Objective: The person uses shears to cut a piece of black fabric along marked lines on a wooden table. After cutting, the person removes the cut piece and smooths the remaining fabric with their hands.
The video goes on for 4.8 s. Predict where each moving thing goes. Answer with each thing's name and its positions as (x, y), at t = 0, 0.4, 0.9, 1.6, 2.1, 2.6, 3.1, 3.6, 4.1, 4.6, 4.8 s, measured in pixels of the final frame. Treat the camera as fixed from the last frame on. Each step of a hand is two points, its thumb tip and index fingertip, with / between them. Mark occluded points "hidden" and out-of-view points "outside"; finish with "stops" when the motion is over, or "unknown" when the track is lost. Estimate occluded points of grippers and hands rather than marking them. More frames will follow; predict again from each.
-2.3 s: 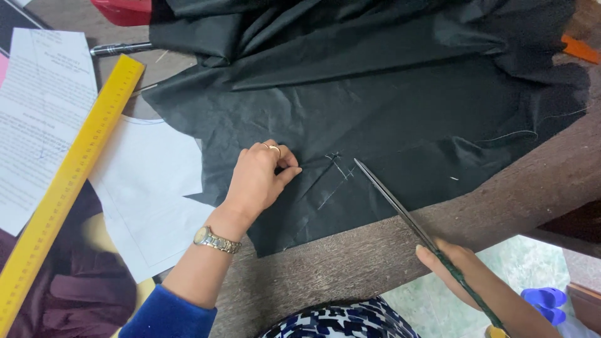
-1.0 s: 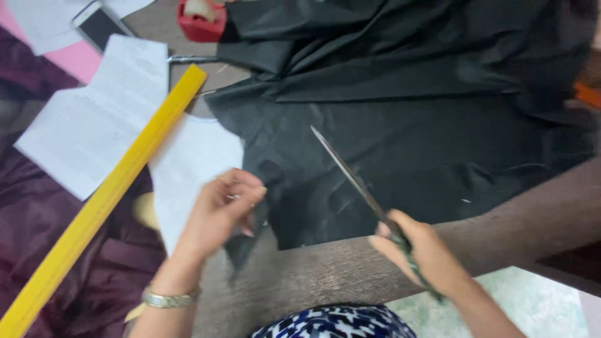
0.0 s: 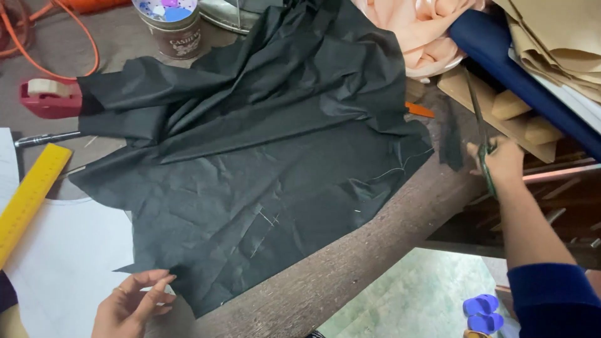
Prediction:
green-handled shears: (484, 146) (448, 159) (436, 160) (423, 179) stops
large black fabric: (272, 155) (268, 151) (268, 151) (268, 151) (268, 151) (268, 151) (270, 146) (280, 133) (288, 131) (293, 134) (294, 136)
black fabric strip: hidden hidden (242, 241) (234, 255) outside outside outside stops
plain white paper pattern: (66, 263) (66, 263) (66, 263) (66, 263) (66, 263) (66, 263) (66, 263) (66, 263) (66, 263) (118, 280) (115, 278)
left hand: (164, 280)/(169, 275) (170, 280)/(176, 275) (221, 267)/(224, 262) (214, 266)/(213, 269) outside outside (185, 297)/(175, 274) (186, 264)/(184, 256) (243, 296)/(247, 288) (93, 290)/(34, 295) (89, 296)/(36, 297)
right hand: (466, 146)/(478, 154) (437, 161)/(454, 170) (426, 166)/(446, 165) (349, 190)/(349, 185) (297, 248)/(294, 244) (302, 279)/(300, 278) (355, 230)/(347, 214) (371, 178)/(362, 171) (421, 171)/(406, 164) (406, 184)/(394, 176) (403, 183)/(391, 177)

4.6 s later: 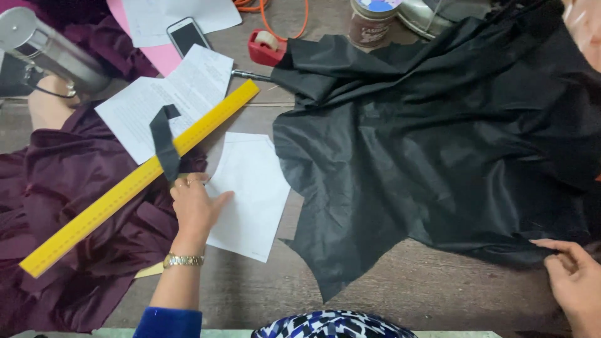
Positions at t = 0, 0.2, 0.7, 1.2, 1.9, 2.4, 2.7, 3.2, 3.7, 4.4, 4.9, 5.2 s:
large black fabric: (432, 150) (433, 152) (430, 149) (430, 147) (434, 136) (420, 119) (417, 118) (416, 116) (410, 122) (413, 118) stops
plain white paper pattern: (246, 197) (245, 195) (199, 193) (184, 195) stops
left hand: (232, 195)/(203, 178) (228, 197)/(203, 180) (168, 190)/(154, 190) (296, 254)/(307, 243) (292, 194)/(297, 194) (298, 138)/(292, 141) (307, 113)/(303, 111) (294, 123)/(290, 114) (308, 144)/(305, 147) (287, 129)/(287, 135) (304, 152)/(308, 136) (308, 138)/(306, 146)
right hand: (550, 261)/(537, 245) (546, 257)/(532, 244) (552, 263)/(536, 249) (562, 260)/(545, 247) outside/(592, 173) (522, 124)/(510, 118) (516, 128)/(507, 123) (507, 119)/(499, 111) (502, 119)/(492, 113) (478, 129)/(482, 132) (447, 131)/(449, 138) (473, 76)/(440, 89)

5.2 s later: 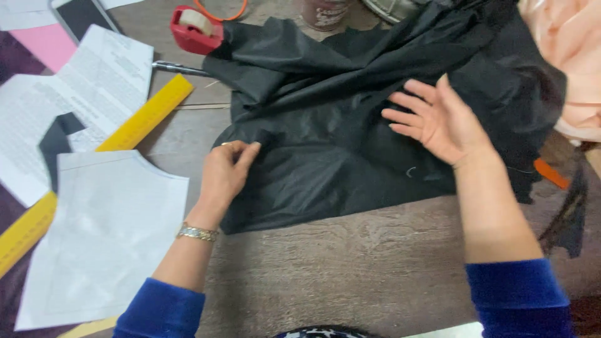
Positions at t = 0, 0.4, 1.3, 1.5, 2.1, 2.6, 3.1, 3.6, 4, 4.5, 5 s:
large black fabric: (376, 117) (376, 121) (358, 132) (356, 130) (380, 116) (389, 116) (384, 118) (381, 121) (377, 120) (374, 116) (378, 120)
left hand: (257, 145)/(255, 153) (236, 143)/(246, 156) (227, 181)/(224, 169) (226, 188)/(221, 176) (243, 212)/(229, 189) (231, 227)/(238, 201) (238, 169)/(230, 167) (245, 161)/(242, 158) (242, 138)/(245, 135) (204, 165)/(198, 161) (211, 186)/(202, 161)
right hand: (441, 74)/(404, 86) (493, 134)/(486, 131) (561, 177)/(553, 180) (535, 186)/(530, 205) (514, 171)/(520, 179) (544, 175)/(539, 186) (551, 184)/(539, 182) (344, 217)/(336, 208) (340, 217)/(332, 212) (346, 203)/(338, 200) (350, 185)/(343, 182)

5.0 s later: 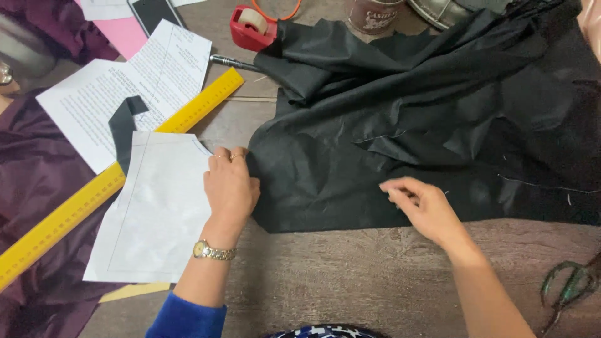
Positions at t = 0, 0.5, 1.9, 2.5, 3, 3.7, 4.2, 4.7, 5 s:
large black fabric: (423, 127) (424, 129) (415, 128) (416, 125) (416, 128) (412, 138) stops
left hand: (252, 178)/(246, 153) (285, 152)/(284, 144) (353, 205)/(345, 167) (293, 143)/(297, 124) (299, 156)/(302, 137) (230, 171)/(227, 147) (261, 189)/(262, 163) (325, 207)/(322, 172) (332, 210)/(328, 175)
right hand: (389, 189)/(381, 186) (387, 154)/(377, 150) (363, 213)/(367, 181) (356, 197)/(358, 169) (359, 197)/(363, 170) (415, 214)/(413, 190) (457, 213)/(452, 195) outside/(597, 239) outside/(599, 220)

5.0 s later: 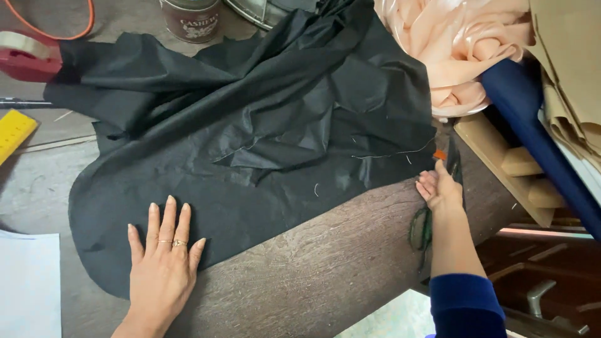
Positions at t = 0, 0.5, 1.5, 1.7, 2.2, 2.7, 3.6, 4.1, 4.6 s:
green-handled shears: (424, 223) (424, 223) (424, 223) (424, 223) (424, 223) (424, 223) (424, 223) (424, 223) (444, 230)
large black fabric: (263, 141) (271, 144) (263, 151) (267, 153) (273, 170) (269, 172) (262, 171) (255, 169) (255, 176)
left hand: (203, 244)/(187, 207) (208, 248)/(190, 209) (191, 270)/(178, 227) (193, 268)/(179, 225) (190, 304)/(182, 256) (92, 189)/(85, 184) (80, 158)/(70, 161) (70, 168)/(39, 156) (133, 261)/(114, 235)
right hand: (438, 160)/(429, 170) (415, 169)/(433, 183) (426, 157)/(434, 155) (414, 167)/(427, 163) (437, 214)/(452, 213) (445, 158)/(468, 169) (412, 101)/(417, 104) (458, 134)/(459, 138) (425, 241)/(442, 231)

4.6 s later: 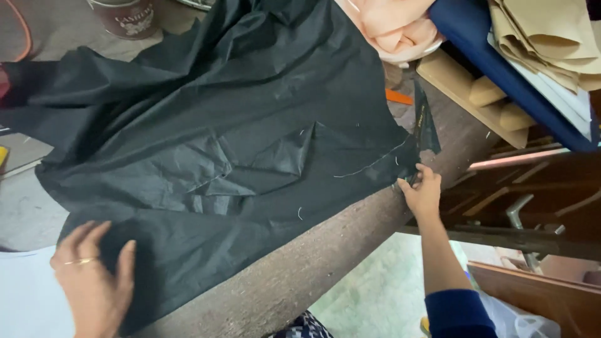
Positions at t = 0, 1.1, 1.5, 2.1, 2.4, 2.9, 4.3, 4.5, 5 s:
green-handled shears: (416, 164) (466, 126) (462, 115) stops
large black fabric: (225, 150) (247, 150) (253, 153) (258, 145) (246, 143) (247, 142) (244, 154) (239, 152) (248, 147)
left hand: (129, 246)/(104, 225) (164, 280)/(136, 247) (81, 193)/(54, 191) (43, 177)/(39, 179) (13, 182)/(10, 176) (93, 241)/(64, 231) (189, 187)/(181, 176) (186, 182)/(172, 167) (239, 200)/(227, 178)
right hand: (403, 180)/(418, 167) (449, 165)/(458, 145) (426, 112)/(426, 106) (387, 89)/(389, 85) (380, 91)/(381, 88) (390, 91)/(380, 80) (345, 104)/(333, 105) (353, 92)/(342, 89) (398, 127)/(392, 121)

